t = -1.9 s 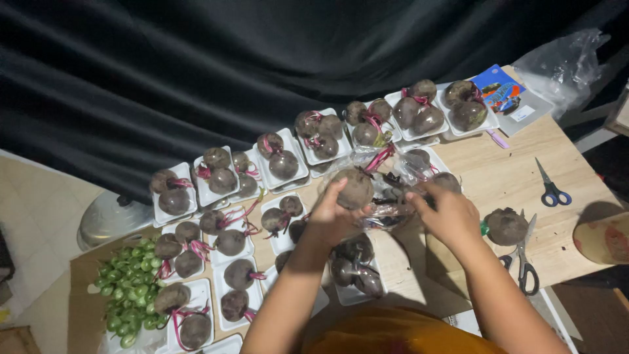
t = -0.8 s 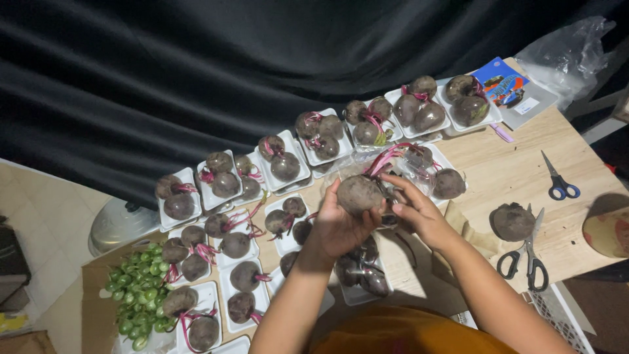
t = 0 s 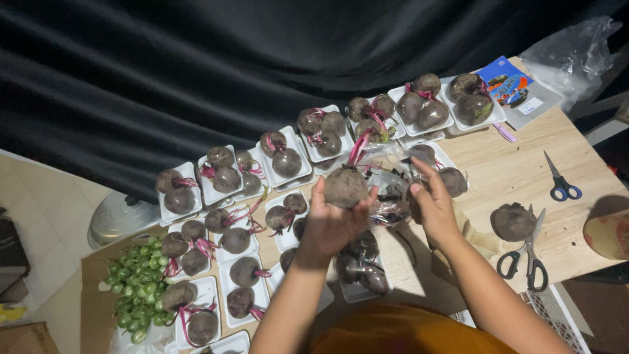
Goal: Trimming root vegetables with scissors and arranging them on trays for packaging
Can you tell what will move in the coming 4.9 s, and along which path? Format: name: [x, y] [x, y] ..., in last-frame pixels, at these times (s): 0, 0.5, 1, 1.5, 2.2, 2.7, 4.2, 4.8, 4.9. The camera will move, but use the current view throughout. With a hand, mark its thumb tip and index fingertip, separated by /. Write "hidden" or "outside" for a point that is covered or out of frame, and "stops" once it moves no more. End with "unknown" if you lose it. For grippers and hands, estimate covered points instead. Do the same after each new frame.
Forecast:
large beetroot with pink stems: [346, 187] [346, 188] [348, 191] [350, 195] [353, 197] [356, 198] [353, 186] stops
green utility knife: [419, 195] [416, 196] [409, 203] [410, 202] [407, 204] [405, 203] [417, 194] [416, 205] [416, 205]
left hand: [320, 178]/[364, 182] [344, 190]/[337, 177] [356, 197]/[332, 172] [368, 209]/[337, 173] [374, 216]/[341, 179] [373, 211]/[349, 190] [368, 194]/[340, 170] stops
right hand: [416, 185]/[414, 158] [408, 191]/[400, 179] [392, 201]/[391, 192] [391, 202]/[391, 197] [388, 202]/[387, 197] [386, 202]/[384, 197] [403, 185]/[399, 182] [412, 178]/[405, 185] [413, 177]/[404, 185]

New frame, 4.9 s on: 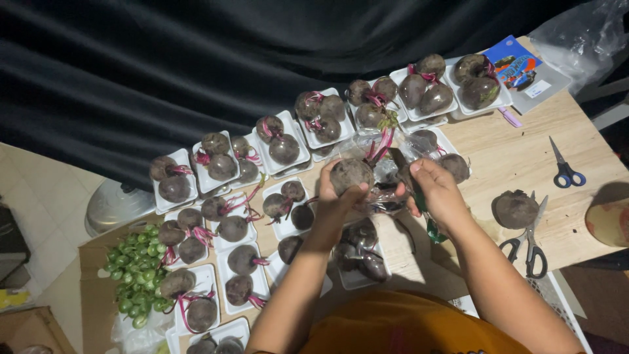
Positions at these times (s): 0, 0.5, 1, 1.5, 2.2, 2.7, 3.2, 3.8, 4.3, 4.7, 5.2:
large beetroot with pink stems: [351, 177] [354, 179] [357, 182] [354, 167] [355, 170] [354, 172] [358, 176] [362, 178] [335, 175] [339, 179] [341, 179]
green utility knife: [417, 195] [413, 199] [412, 207] [413, 204] [411, 184] [415, 190] [416, 191] [411, 189] [416, 192] [418, 189] [421, 189]
left hand: [364, 182]/[341, 160] [367, 187]/[344, 161] [371, 193]/[349, 165] [376, 183]/[339, 148] [334, 157]/[360, 166] [358, 177]/[341, 154] [379, 190]/[344, 156] [387, 198]/[346, 158] [339, 173]/[336, 176] [313, 174]/[337, 177] [319, 174]/[326, 162]
right hand: [415, 165]/[405, 173] [405, 173]/[400, 182] [399, 177]/[393, 186] [404, 171]/[398, 172] [395, 182]/[395, 168] [396, 188]/[398, 176] [394, 191]/[395, 171] [393, 177]/[386, 161] [397, 187]/[398, 177] [400, 187]/[406, 167] [402, 185]/[410, 180]

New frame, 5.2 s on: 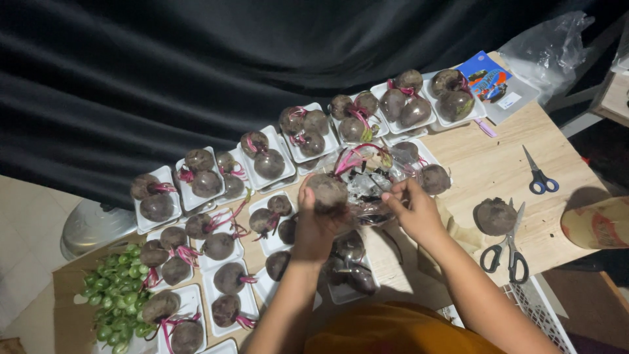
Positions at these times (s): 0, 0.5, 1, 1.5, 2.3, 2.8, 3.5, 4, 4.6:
large beetroot with pink stems: [326, 193] [336, 194] [339, 194] [337, 194] [342, 200] [343, 200] [347, 182] [323, 182] [323, 185]
green utility knife: [405, 200] [417, 195] [406, 203] [398, 208] [396, 216] [396, 219] [393, 218] [426, 201] [420, 198]
left hand: [304, 188]/[311, 175] [336, 197]/[320, 176] [361, 212]/[326, 176] [360, 213]/[319, 175] [358, 222]/[326, 180] [359, 221]/[328, 180] [355, 202]/[339, 164] [328, 182]/[315, 176] [325, 189]/[319, 175]
right hand: [386, 196]/[394, 191] [403, 185]/[408, 177] [390, 198]/[391, 192] [399, 191]/[393, 190] [388, 198]/[382, 201] [382, 197]/[380, 204] [383, 186]/[377, 192] [395, 185]/[409, 183] [408, 194]/[406, 189]

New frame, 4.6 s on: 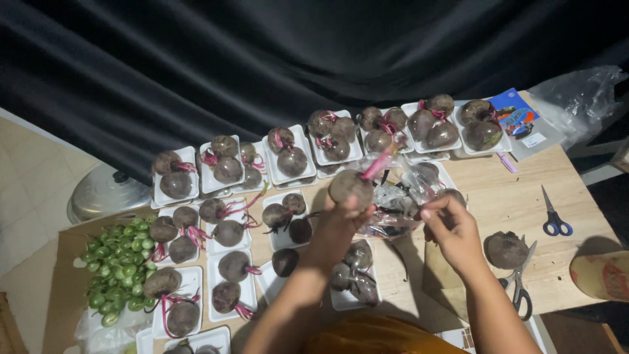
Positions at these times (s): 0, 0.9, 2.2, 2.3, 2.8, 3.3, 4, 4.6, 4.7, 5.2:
large beetroot with pink stems: [351, 189] [365, 204] [353, 226] [354, 226] [374, 228] [435, 238] [459, 238] [459, 245] [454, 242] [445, 256]
green utility knife: [440, 218] [434, 225] [394, 303] stops
tan cloth: [444, 271] [444, 271] [461, 260] [454, 257] [462, 295] hidden [484, 342] [432, 336] [420, 329] [395, 341]
left hand: [352, 193]/[348, 179] [373, 217]/[355, 182] [380, 248]/[342, 212] [380, 247]/[341, 209] [391, 245]/[357, 203] [474, 270]/[426, 209] [482, 279]/[444, 217] [472, 275]/[451, 217] [470, 272]/[436, 219] [462, 285]/[441, 231]
right hand: [430, 212]/[428, 207] [417, 220]/[419, 212] [430, 273]/[435, 257] [447, 276]/[455, 255] [507, 274]/[500, 270] [479, 259]/[464, 246] [501, 214]/[480, 204] [464, 224]/[446, 215] [459, 221]/[440, 213] [453, 230]/[427, 215]

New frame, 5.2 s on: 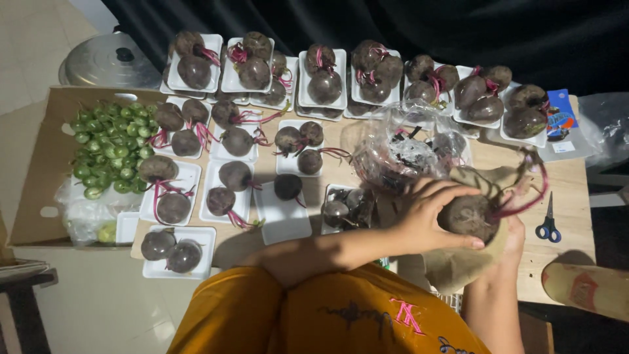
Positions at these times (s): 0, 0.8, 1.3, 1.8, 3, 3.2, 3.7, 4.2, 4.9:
large beetroot with pink stems: [469, 218] [452, 201] [447, 206] [431, 199] [432, 201] [435, 203] [439, 208] [430, 201] [426, 206]
tan cloth: [464, 256] [449, 241] [444, 243] [444, 226] [427, 233] [438, 231] [432, 240] [452, 196] [438, 189]
left hand: [476, 248]/[476, 193] [462, 227]/[453, 175] [453, 235]/[445, 188] [439, 226]/[431, 183] [433, 227]/[426, 176] [438, 234]/[432, 181] [432, 228]/[431, 182] [456, 226]/[439, 191] [441, 234]/[417, 192]
right hand: [488, 195]/[461, 177] [477, 165]/[456, 157] [485, 182]/[474, 177] [471, 182]/[465, 176] [470, 186]/[462, 184] [477, 189]/[469, 196] [466, 180]/[453, 180] [462, 191]/[458, 196] [446, 203]/[436, 199]

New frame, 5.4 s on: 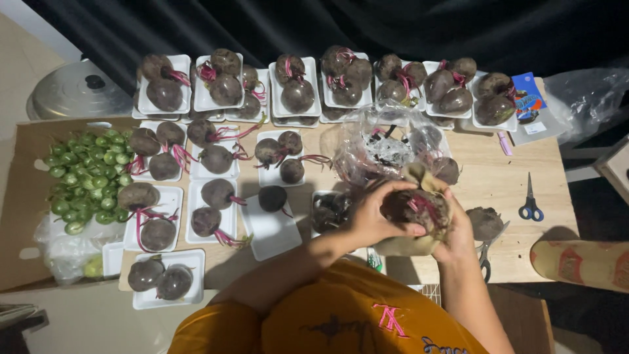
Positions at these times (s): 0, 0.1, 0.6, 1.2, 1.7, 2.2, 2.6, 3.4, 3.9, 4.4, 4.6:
large beetroot with pink stems: [413, 210] [413, 211] [417, 209] [408, 212] [407, 211] [406, 200] [397, 207] [413, 217] [403, 210] [400, 214] [340, 202]
tan cloth: [419, 236] [416, 240] [427, 224] [421, 229] [403, 238] [418, 221] [418, 219] [424, 196] [424, 215] [429, 217] [437, 226]
left hand: [420, 237]/[412, 189] [418, 236]/[412, 190] [425, 226]/[410, 188] [412, 230]/[400, 187] [406, 234]/[404, 188] [413, 222]/[399, 202] [406, 232]/[397, 185] [413, 242]/[417, 195] [407, 203]/[383, 197] [398, 214]/[397, 199] [354, 217]/[347, 204]
right hand: [442, 176]/[423, 169] [442, 191]/[421, 179] [452, 189]/[433, 190] [438, 197]/[423, 198] [424, 193]/[418, 182] [446, 187]/[435, 177] [414, 192]/[411, 187] [425, 200]/[419, 186] [426, 205]/[427, 194] [437, 207]/[448, 195] [477, 218]/[487, 208]

